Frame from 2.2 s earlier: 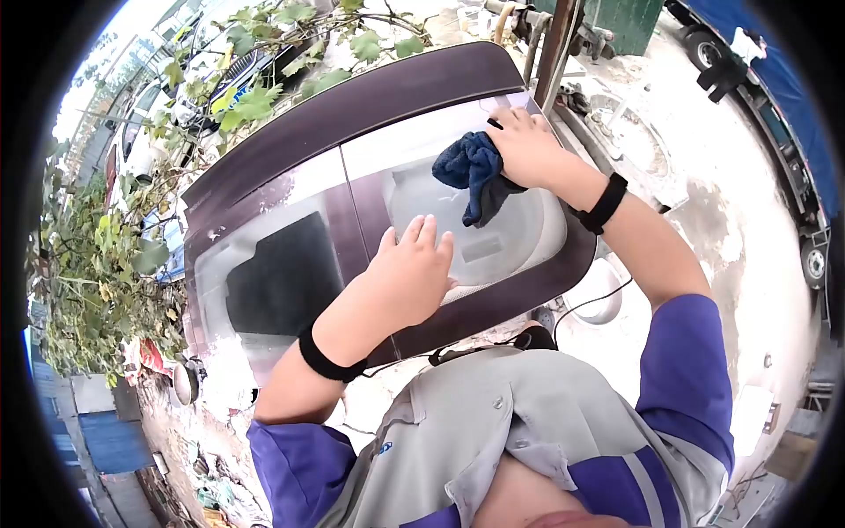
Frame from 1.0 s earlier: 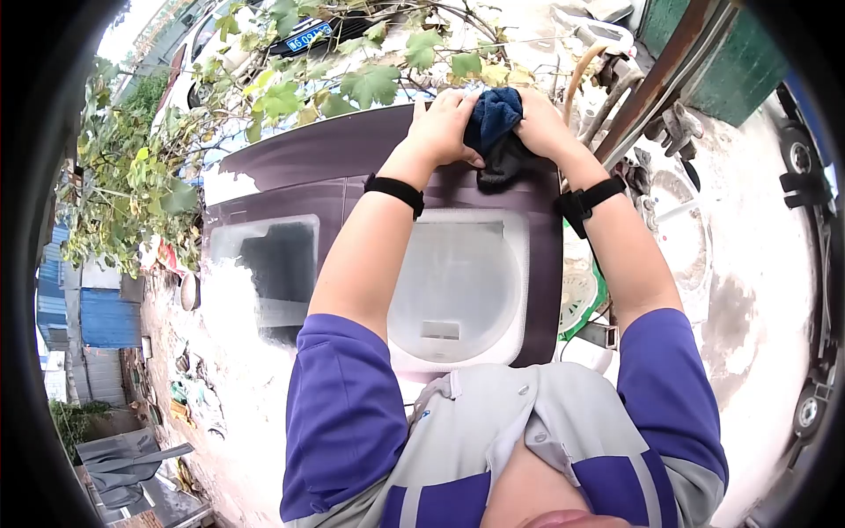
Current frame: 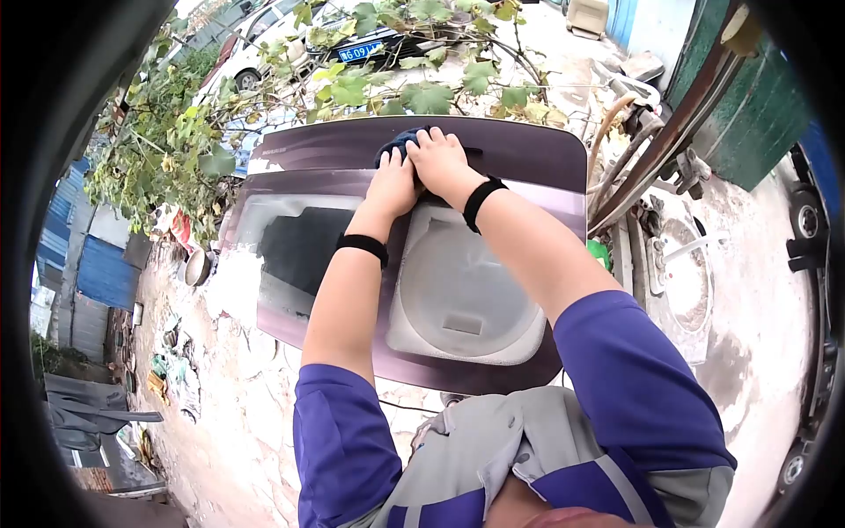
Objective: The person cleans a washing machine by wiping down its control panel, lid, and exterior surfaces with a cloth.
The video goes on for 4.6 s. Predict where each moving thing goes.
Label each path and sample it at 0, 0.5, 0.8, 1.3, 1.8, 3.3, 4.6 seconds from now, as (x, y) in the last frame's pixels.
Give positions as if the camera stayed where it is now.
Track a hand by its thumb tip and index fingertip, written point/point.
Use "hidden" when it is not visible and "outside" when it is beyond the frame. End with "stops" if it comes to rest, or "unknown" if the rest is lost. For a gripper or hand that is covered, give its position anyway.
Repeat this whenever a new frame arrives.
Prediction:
blue and gray cloth: (403, 148) (581, 174) (533, 201) (449, 316) (378, 340) (202, 271) (180, 249)
left hand: (421, 183)/(412, 148) (573, 207)/(589, 185) (521, 228)/(530, 205) (455, 359)/(450, 327) (387, 374)/(376, 354) (205, 278)/(204, 273) (169, 229)/(177, 230)
right hand: (423, 165)/(413, 146) (594, 205)/(593, 179) (546, 235)/(541, 204) (476, 347)/(468, 335) (403, 376)/(386, 342) (206, 279)/(200, 268) (182, 243)/(186, 216)

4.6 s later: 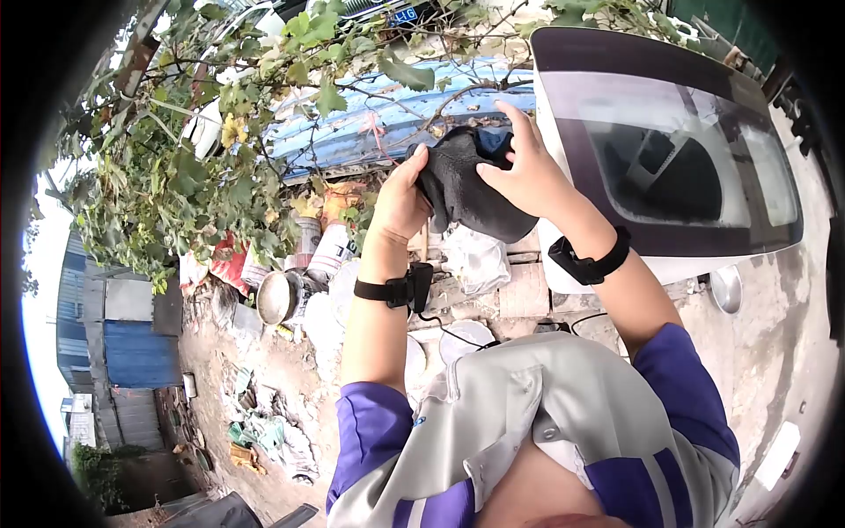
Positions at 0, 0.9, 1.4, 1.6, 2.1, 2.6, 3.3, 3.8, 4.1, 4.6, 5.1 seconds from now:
blue and gray cloth: (469, 185) (578, 152) (654, 155) (638, 113) (604, 88) (606, 82) (605, 52) (643, 78) (674, 83) (658, 91) (626, 59)
dark purple hinged control panel cover: (667, 61) (667, 61) (667, 61) (667, 61) (667, 61) (653, 86) (644, 56) (629, 52) (633, 50) (633, 48) (626, 51)
left hand: (418, 145)/(445, 146) (484, 93)/(489, 89) (605, 115)/(618, 105) (529, 85)/(546, 40) (533, 70)/(570, 39) (535, 52)/(569, 38) (533, 32)/(562, 22) (526, 25)/(545, 23) (526, 25)/(539, 24) (519, 29)/(521, 28) (523, 26)/(523, 27)
right hand: (481, 168)/(501, 106) (644, 149)/(626, 121) (658, 141)/(664, 116) (636, 96)/(648, 80) (599, 72)/(605, 67) (606, 71)/(604, 65) (604, 42)/(618, 36) (643, 70)/(661, 71) (674, 72)/(684, 73) (657, 77)/(668, 80) (633, 52)/(638, 46)

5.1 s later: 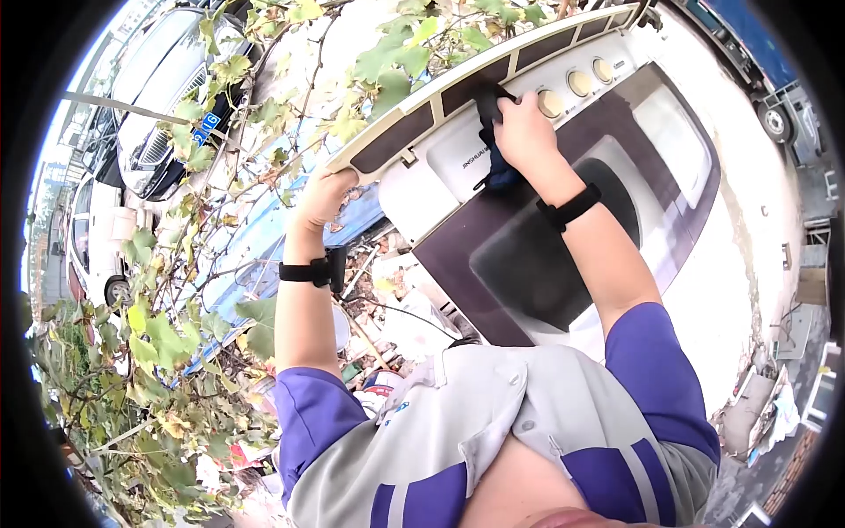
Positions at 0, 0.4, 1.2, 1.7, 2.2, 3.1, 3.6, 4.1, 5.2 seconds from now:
blue and gray cloth: (492, 139) (487, 136) (406, 171) (479, 140) (374, 187) (420, 230) (407, 177) (441, 173) (490, 199)
left hand: (351, 182)/(352, 184) (358, 188)/(362, 184) (354, 181)/(367, 166) (353, 188)/(362, 178) (355, 188)/(370, 167) (354, 185)/(365, 176) (357, 187)/(375, 164) (357, 188)/(369, 177) (362, 194)/(386, 155)
right hand: (499, 123)/(501, 107) (499, 120)/(495, 106) (405, 158)/(414, 134) (487, 116)/(493, 101) (389, 201)/(377, 180) (389, 273)/(388, 264) (425, 201)/(410, 192) (449, 186)/(427, 172) (515, 170)/(500, 121)

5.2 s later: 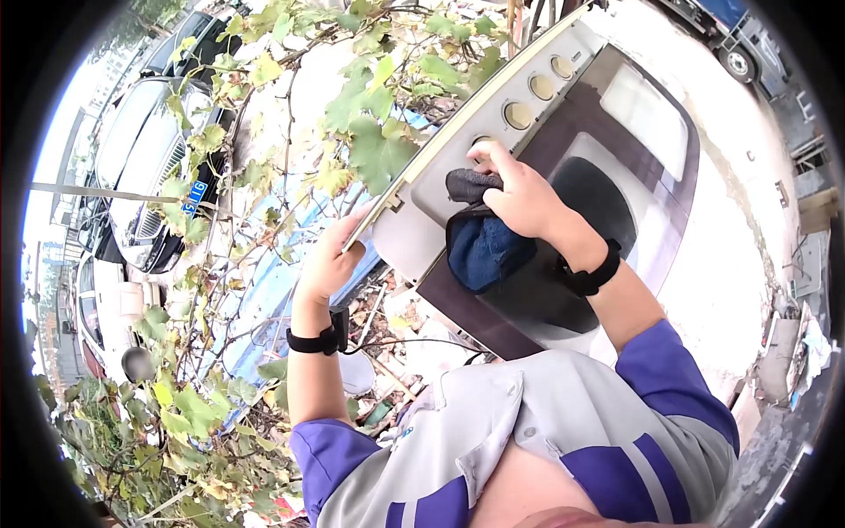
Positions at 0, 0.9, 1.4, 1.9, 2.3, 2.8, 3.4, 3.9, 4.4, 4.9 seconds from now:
blue and gray cloth: (478, 227) (443, 185) (456, 193) (496, 202) (499, 243) (522, 261) (440, 266) (542, 225) (388, 313) (459, 197)
dark purple hinged control panel cover: (449, 125) (444, 100) (444, 101) (449, 109) (487, 126) (487, 140) (488, 133) stops
left hand: (357, 247)/(371, 205) (342, 233)/(348, 219) (342, 230)/(347, 208) (360, 229)/(361, 205) (375, 265)/(418, 231) (394, 284)/(413, 249) (401, 246)/(392, 208) (486, 316)/(493, 286) (403, 334)/(378, 319) (438, 247)/(446, 214)
right hand: (496, 194)/(472, 149) (415, 154)/(387, 121) (443, 165)/(411, 103) (495, 178)/(477, 100) (493, 217)/(470, 156) (524, 239)/(491, 215) (449, 275)/(437, 230) (565, 229)/(548, 189) (409, 321)/(387, 290) (494, 179)/(486, 145)

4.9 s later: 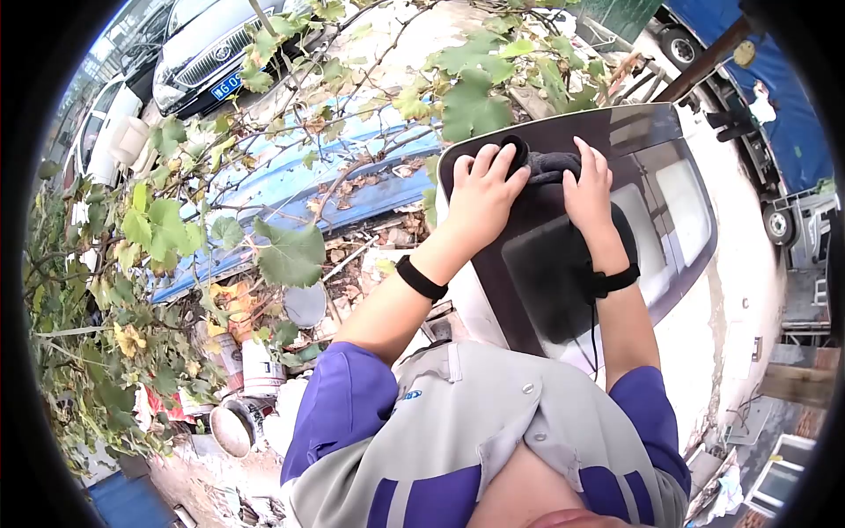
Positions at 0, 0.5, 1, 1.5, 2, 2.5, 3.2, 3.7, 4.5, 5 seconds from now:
blue and gray cloth: (539, 165) (455, 160) (460, 230) (442, 190) (437, 201) (449, 236) (457, 236) (454, 234) (451, 229) (444, 212)
left hand: (504, 192)/(526, 169) (445, 207)/(440, 177) (462, 265)/(448, 236) (439, 225)/(437, 187) (445, 232)/(437, 195) (458, 269)/(450, 230) (460, 264)/(453, 229) (455, 270)/(452, 233) (448, 256)/(446, 228) (445, 237)/(436, 204)
right hand: (567, 171)/(576, 142) (463, 177)/(454, 145) (483, 260)/(457, 240) (466, 225)/(442, 199) (457, 234)/(437, 215) (468, 265)/(451, 253) (475, 262)/(450, 241) (479, 255)/(452, 239) (473, 263)/(455, 246) (468, 230)/(449, 217)

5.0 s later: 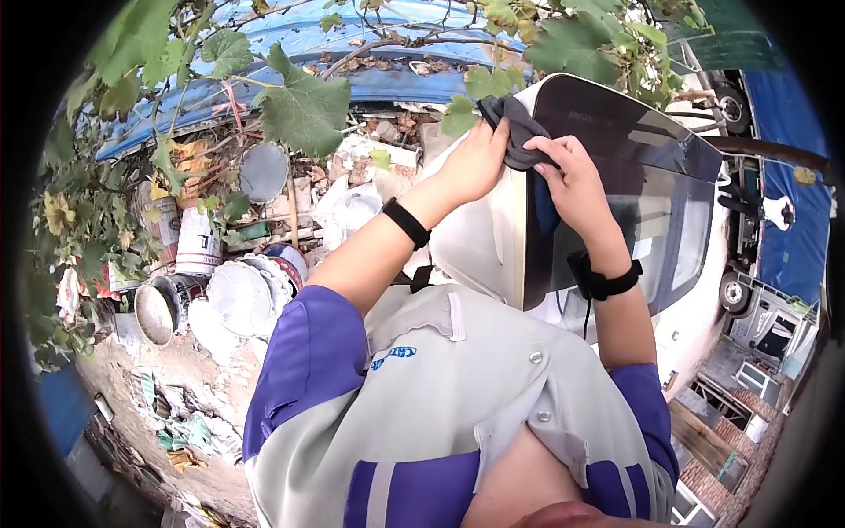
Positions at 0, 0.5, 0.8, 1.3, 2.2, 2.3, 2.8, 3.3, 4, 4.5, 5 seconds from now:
blue and gray cloth: (516, 133) (510, 222) (588, 164) (582, 251) (591, 266) (597, 240) (619, 335) (602, 336) (628, 326) (647, 324) (566, 354)
left hand: (496, 158)/(503, 120) (477, 246)/(498, 229) (558, 191)/(586, 166) (556, 282)/(580, 274) (559, 285)/(596, 264) (565, 263)/(597, 238) (595, 351)/(614, 339) (577, 351)/(594, 343) (608, 334)/(611, 332) (626, 337)/(636, 332) (545, 362)/(563, 360)
right hand: (541, 167)/(530, 144) (539, 246)/(528, 235) (615, 185)/(609, 170) (585, 266)/(589, 252) (582, 292)/(593, 284) (578, 273)/(600, 241) (610, 344)/(621, 340) (595, 341)/(604, 340) (623, 333)/(627, 335) (636, 329)/(643, 329) (564, 358)/(569, 356)

